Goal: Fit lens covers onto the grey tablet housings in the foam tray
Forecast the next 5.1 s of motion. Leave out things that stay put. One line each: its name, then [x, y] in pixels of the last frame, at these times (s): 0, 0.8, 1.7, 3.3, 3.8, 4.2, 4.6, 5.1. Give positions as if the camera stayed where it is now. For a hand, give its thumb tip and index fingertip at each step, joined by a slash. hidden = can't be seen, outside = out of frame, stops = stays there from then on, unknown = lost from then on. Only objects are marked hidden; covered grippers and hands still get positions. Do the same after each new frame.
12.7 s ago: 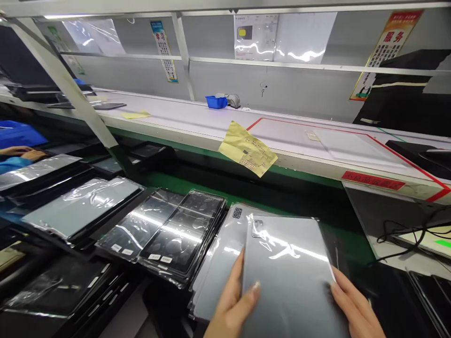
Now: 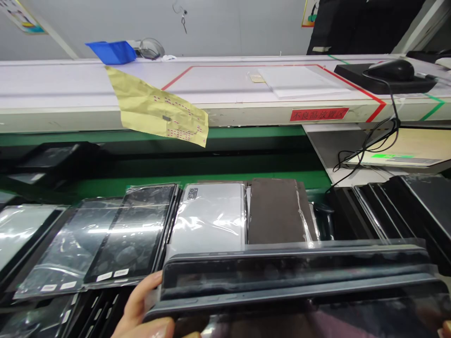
black-screen tablet in plastic film: hidden [296, 233] [278, 228] [283, 226] [351, 138] [307, 80] [305, 84] [305, 84]
black-screen tablet in plastic film: hidden [274, 250] hidden hidden hidden hidden [221, 238] [289, 242]

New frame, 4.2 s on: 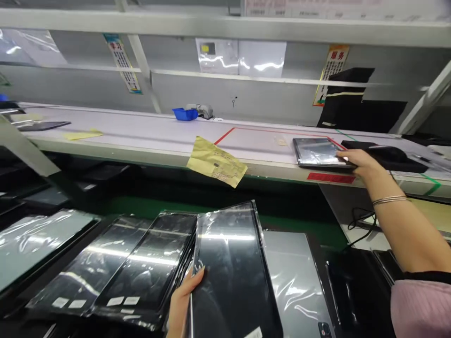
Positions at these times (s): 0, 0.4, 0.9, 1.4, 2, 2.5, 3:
black-screen tablet in plastic film: hidden [246, 275] [307, 301] [300, 307] [268, 306] [238, 290] [243, 285]
grey tablet in plastic film: [217, 277] [217, 277] [217, 277] [214, 298] [141, 290] [179, 276] [197, 286]
right hand: [339, 147]/[334, 154] [302, 261]/[287, 234] [329, 305]/[329, 281] [320, 304]/[321, 278] [290, 307]/[297, 282] [253, 293]/[258, 279] [257, 286]/[260, 267]

